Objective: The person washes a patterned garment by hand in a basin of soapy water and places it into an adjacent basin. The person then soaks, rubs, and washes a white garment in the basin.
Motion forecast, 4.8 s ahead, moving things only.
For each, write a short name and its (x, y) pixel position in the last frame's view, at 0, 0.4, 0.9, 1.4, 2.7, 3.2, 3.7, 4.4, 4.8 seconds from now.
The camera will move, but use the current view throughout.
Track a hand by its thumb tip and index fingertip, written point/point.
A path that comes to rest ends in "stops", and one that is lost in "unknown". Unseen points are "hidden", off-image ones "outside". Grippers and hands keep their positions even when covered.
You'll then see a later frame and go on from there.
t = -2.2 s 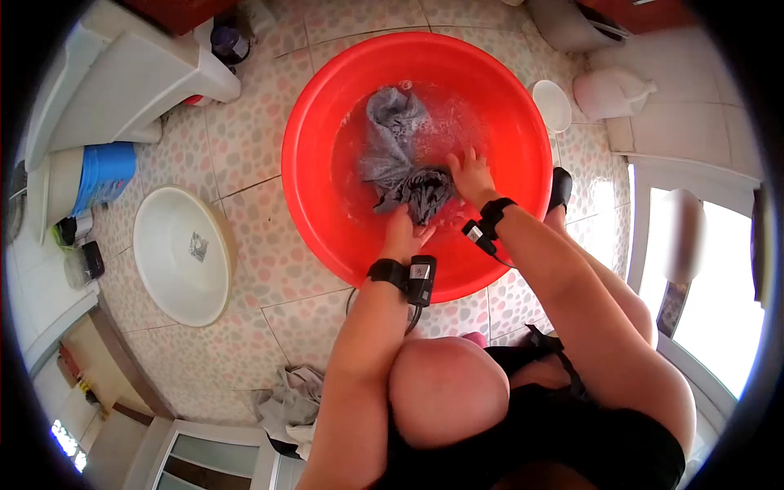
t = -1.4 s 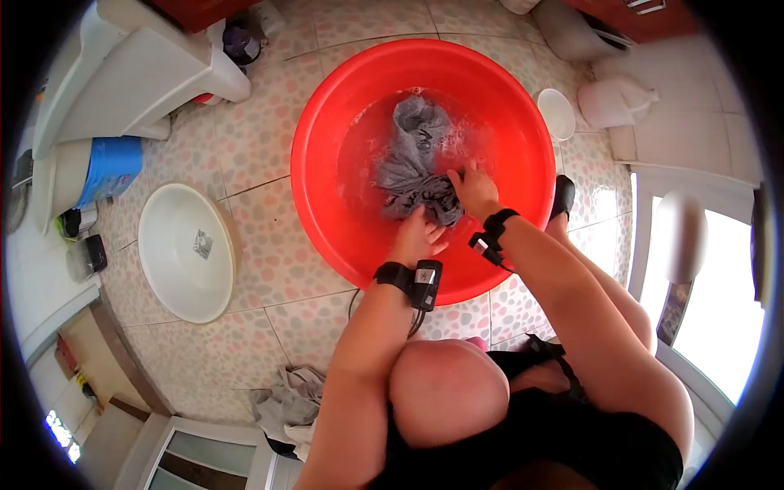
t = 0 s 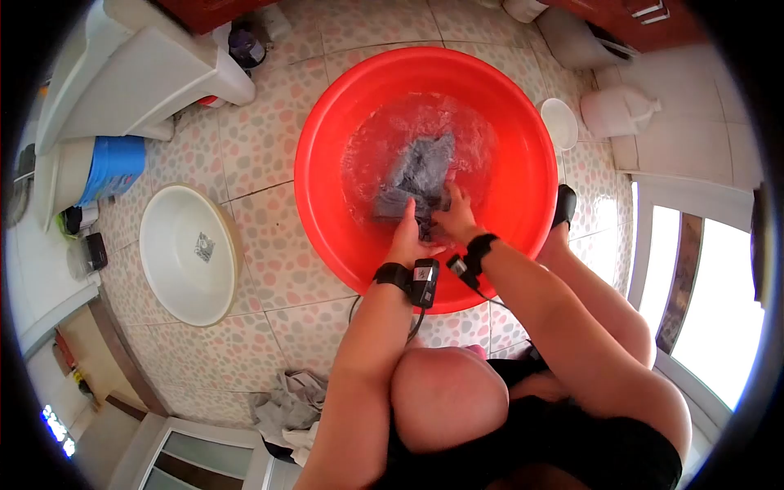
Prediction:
gray bird-patterned garment: (419, 178) (427, 185) (418, 179) (433, 182) (425, 185) (424, 184) (431, 214) (425, 212) (435, 205)
left hand: (414, 196)/(435, 208) (425, 202)/(433, 199) (419, 206)/(428, 212) (425, 194)/(435, 190) (422, 195)/(421, 198) (399, 199)/(414, 198) (438, 202)/(445, 200) (402, 194)/(418, 193) (424, 184)/(442, 186)
right hand: (439, 208)/(457, 178) (434, 210)/(440, 198) (443, 200)/(461, 181) (437, 200)/(446, 189) (465, 189)/(470, 163) (438, 220)/(427, 191) (423, 199)/(435, 201) (432, 207)/(432, 194) (441, 176)/(444, 178)

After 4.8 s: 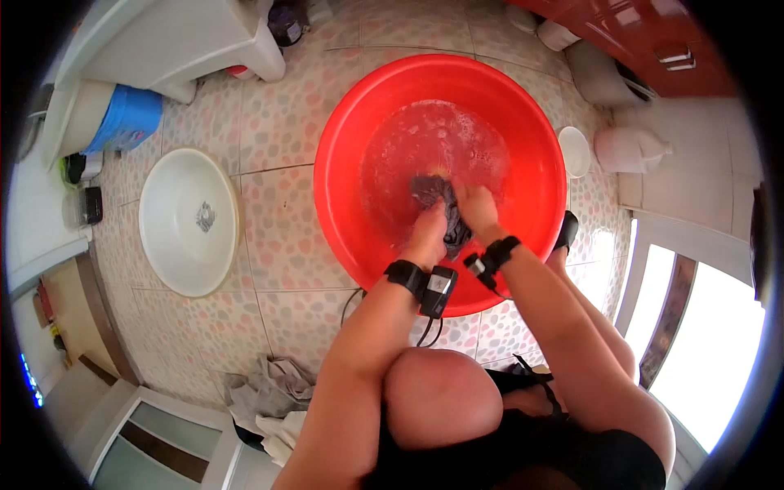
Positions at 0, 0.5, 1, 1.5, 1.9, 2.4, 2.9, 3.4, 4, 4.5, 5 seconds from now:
gray bird-patterned garment: (446, 211) (433, 182) (442, 174) (467, 152) (468, 157) (462, 142) (465, 140) (466, 148) (446, 188) (422, 218) (410, 229)
left hand: (439, 189)/(455, 194) (400, 183)/(391, 183) (395, 178)/(393, 174) (353, 131)/(351, 140) (347, 118)/(344, 123) (338, 91)/(324, 94) (318, 75)/(316, 85) (334, 101)/(328, 107) (361, 186)/(349, 190) (279, 194)/(282, 187) (268, 196)/(279, 188)
right hand: (456, 183)/(458, 187) (482, 187)/(485, 187) (507, 178)/(496, 172) (586, 148)/(572, 144) (570, 148)/(560, 146) (569, 118)/(557, 117) (564, 125)/(553, 125) (559, 152)/(554, 146) (505, 241)/(507, 232) (472, 314)/(472, 297) (475, 335)/(462, 315)

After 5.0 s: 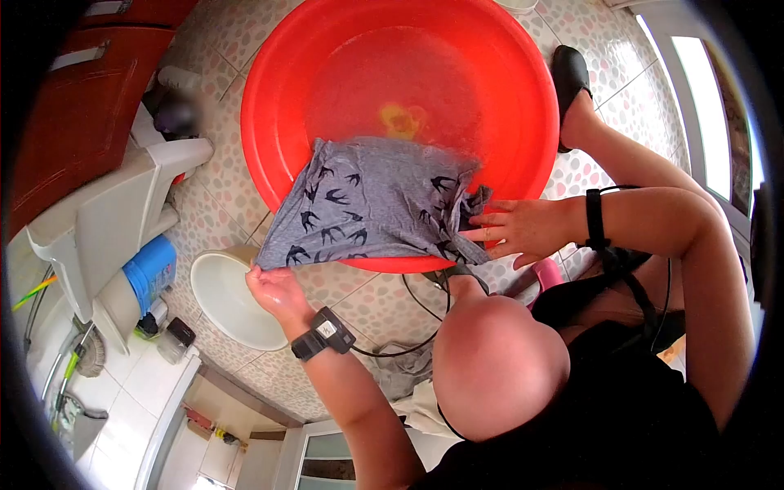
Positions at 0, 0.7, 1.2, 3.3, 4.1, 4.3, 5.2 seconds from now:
gray bird-patterned garment: (377, 202) (363, 132) (380, 116) hidden hidden hidden (381, 111)
left hand: (253, 265)/(258, 251) (269, 181)/(259, 172) (365, 177)/(359, 162) unknown
right hand: (518, 262)/(489, 249) (453, 61)/(446, 57) (443, 158)/(441, 156) unknown

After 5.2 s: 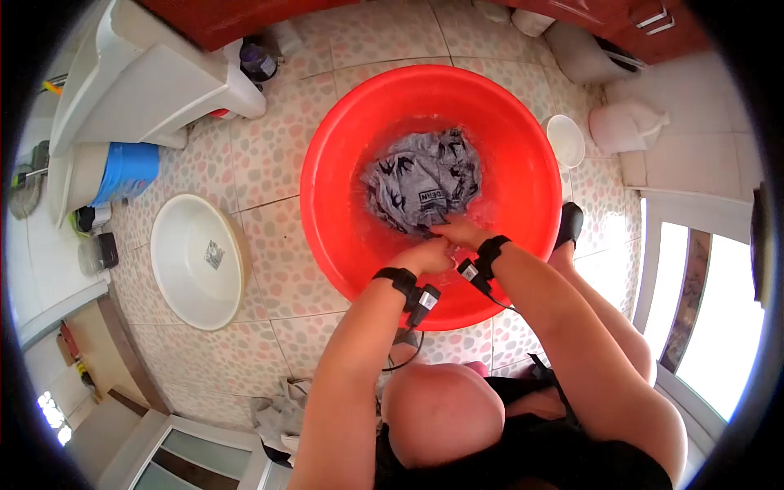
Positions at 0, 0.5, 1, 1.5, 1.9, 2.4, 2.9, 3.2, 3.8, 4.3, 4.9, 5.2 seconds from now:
gray bird-patterned garment: (423, 181) (432, 190) (412, 186) (404, 187) (408, 191) (406, 191) (411, 195) (408, 190) (412, 197) (408, 193) (408, 195) (416, 195)
left hand: (452, 257)/(451, 244) (394, 181)/(440, 182) (402, 209)/(416, 206) (422, 201)/(435, 207) (416, 209)/(436, 223) (416, 201)/(436, 209) (415, 202)/(424, 200) (418, 199)/(432, 204) (408, 200)/(421, 197) (415, 193)/(424, 214) (409, 188)/(421, 198) (400, 186)/(407, 189)
right hand: (432, 225)/(434, 227) (486, 200)/(467, 188) (460, 198)/(469, 178) (427, 222)/(431, 225) (453, 190)/(470, 177) (429, 233)/(430, 220) (449, 208)/(443, 194) (443, 251)/(412, 245) (459, 226)/(451, 217) (429, 250)/(437, 248) (444, 227)/(442, 212) (445, 230)/(435, 191)

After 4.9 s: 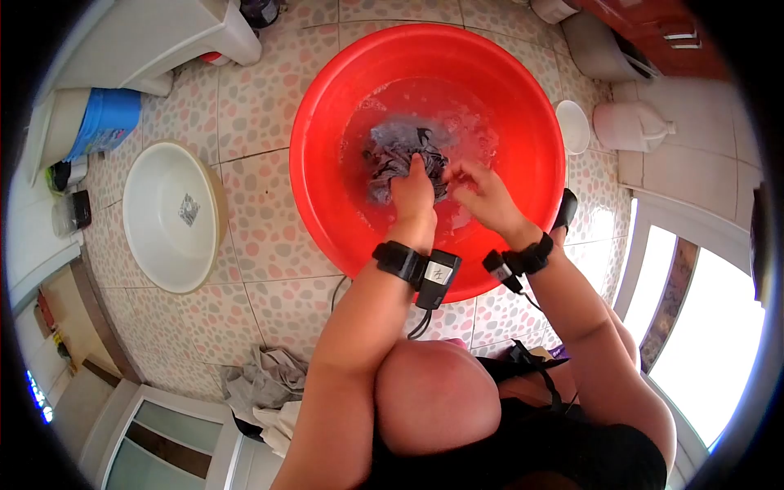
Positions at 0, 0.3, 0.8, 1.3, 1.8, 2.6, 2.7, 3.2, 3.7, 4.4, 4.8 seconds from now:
gray bird-patterned garment: (408, 156) (417, 156) (404, 162) (412, 152) (410, 156) (423, 158) (422, 159) (428, 157) (446, 195) (414, 174) (418, 208)
left hand: (411, 149)/(421, 161) (403, 144)/(409, 149) (401, 180)/(410, 190) (413, 166)/(435, 175) (401, 179)/(412, 194) (417, 177)/(428, 178) (422, 176)/(427, 176) (397, 181)/(411, 193) (419, 169)/(446, 170) (387, 167)/(394, 173) (382, 161)/(412, 162)
right hand: (448, 193)/(447, 177) (443, 198)/(437, 155) (453, 174)/(481, 150) (426, 186)/(427, 183) (454, 191)/(465, 151) (422, 190)/(434, 181) (427, 184)/(444, 181) (445, 201)/(436, 171) (434, 220)/(435, 215) (429, 178)/(426, 142) (425, 216)/(414, 198)

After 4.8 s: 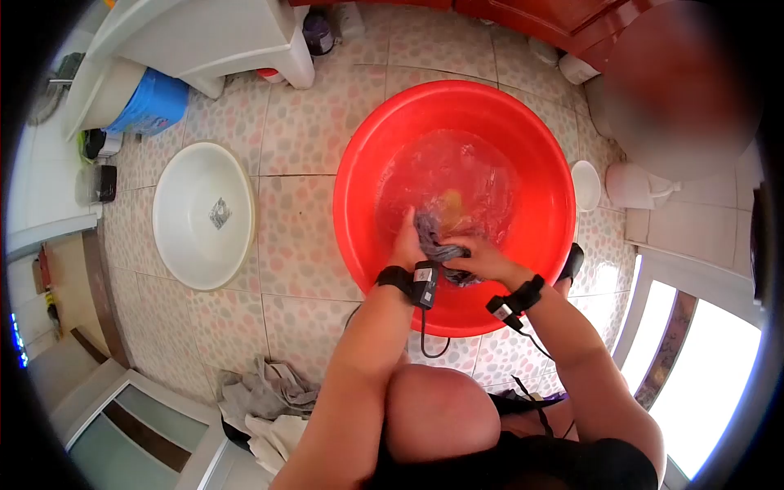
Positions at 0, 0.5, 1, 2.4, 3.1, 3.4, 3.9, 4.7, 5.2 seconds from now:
gray bird-patterned garment: (441, 247) (465, 243) (440, 213) (471, 258) (485, 224) (487, 213) (471, 208) (488, 230) (488, 232)
left hand: (415, 201)/(441, 206) (441, 205)/(454, 209) (404, 210)/(410, 213) (450, 209)/(473, 218) (461, 194)/(492, 207) (495, 220)/(490, 204) (470, 230)/(459, 205) (504, 238)/(508, 227) (501, 250)/(494, 250)
right hand: (447, 255)/(439, 238) (462, 214)/(462, 207) (466, 234)/(474, 220) (496, 302)/(494, 285) (510, 192)/(484, 189) (490, 177)/(476, 179) (473, 184)/(475, 186) (473, 217)/(470, 204) (474, 198)/(478, 202)

